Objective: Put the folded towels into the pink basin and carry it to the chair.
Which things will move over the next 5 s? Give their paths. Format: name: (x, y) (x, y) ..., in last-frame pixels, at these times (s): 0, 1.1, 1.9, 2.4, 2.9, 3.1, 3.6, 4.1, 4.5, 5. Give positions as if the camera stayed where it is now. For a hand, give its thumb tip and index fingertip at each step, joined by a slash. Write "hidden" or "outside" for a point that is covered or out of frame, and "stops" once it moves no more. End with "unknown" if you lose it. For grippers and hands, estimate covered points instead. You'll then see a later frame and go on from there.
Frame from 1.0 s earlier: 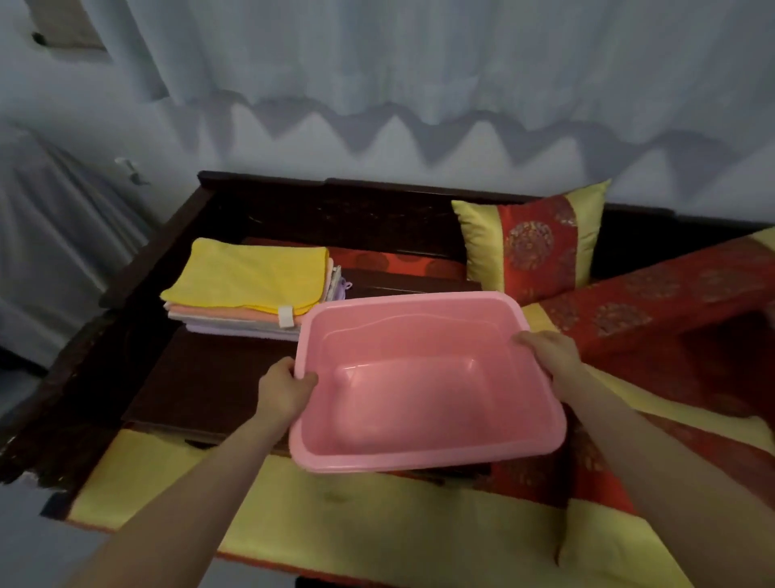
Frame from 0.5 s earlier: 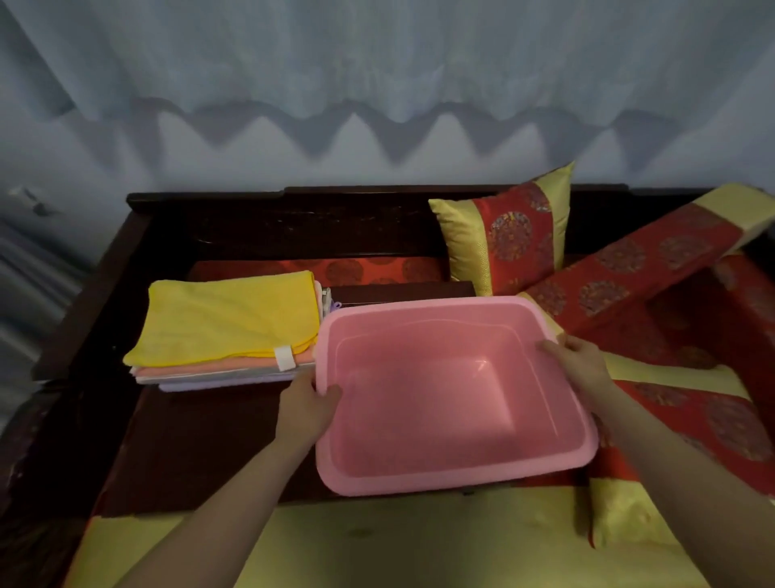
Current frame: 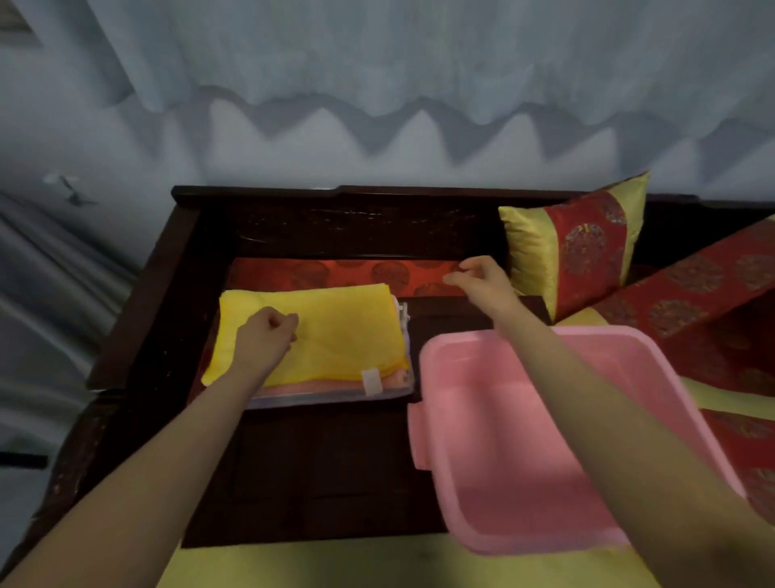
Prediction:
pink plastic basin: (569, 439) (569, 439) (569, 439) (569, 439) (569, 439) (569, 439) (571, 431) (600, 451) outside outside
stack of folded towels with a yellow one on top: (315, 342) (292, 343) (539, 331) (580, 430) (542, 431) (539, 429) (574, 441) (602, 459) outside outside
left hand: (295, 313)/(290, 329) (241, 337)/(234, 356) (470, 330)/(428, 320) (547, 419)/(495, 405) (473, 424)/(444, 380) (470, 416)/(462, 368) (433, 367)/(414, 391) (474, 408)/(468, 412) (690, 428)/(692, 437) outside
right hand: (439, 277)/(455, 267) (341, 323)/(374, 336) (622, 298)/(605, 298) (604, 436)/(633, 363) (594, 417)/(583, 360) (585, 418)/(579, 364) (667, 356)/(664, 366) (713, 418)/(704, 408) outside outside

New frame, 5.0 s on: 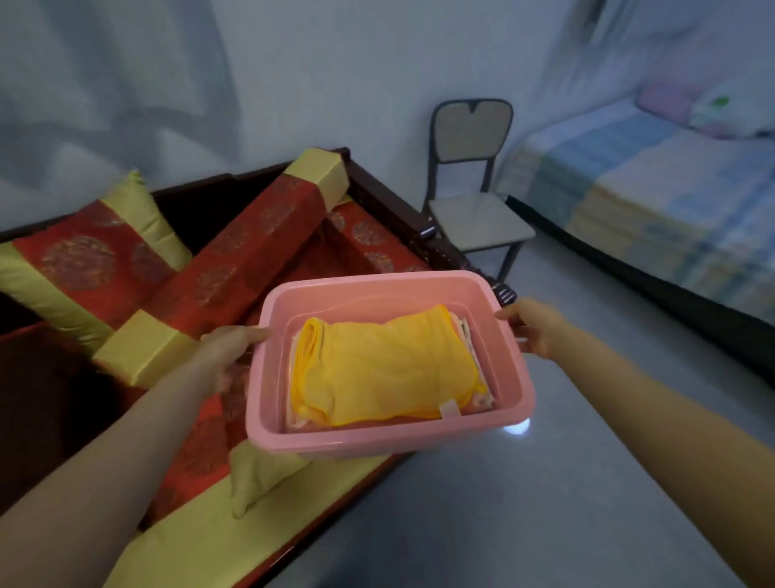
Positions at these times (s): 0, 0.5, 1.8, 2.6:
pink plastic basin: (387, 361) (530, 274) (528, 160) (497, 178)
stack of folded towels with a yellow one on top: (385, 370) (524, 280) (524, 162) (495, 179)
left hand: (276, 334)/(272, 339) (444, 245)/(440, 251) (487, 154)/(482, 162) (462, 179)/(458, 185)
right hand: (496, 321)/(499, 316) (620, 259)/(621, 257) (564, 152)/(562, 152) (522, 168)/(520, 166)

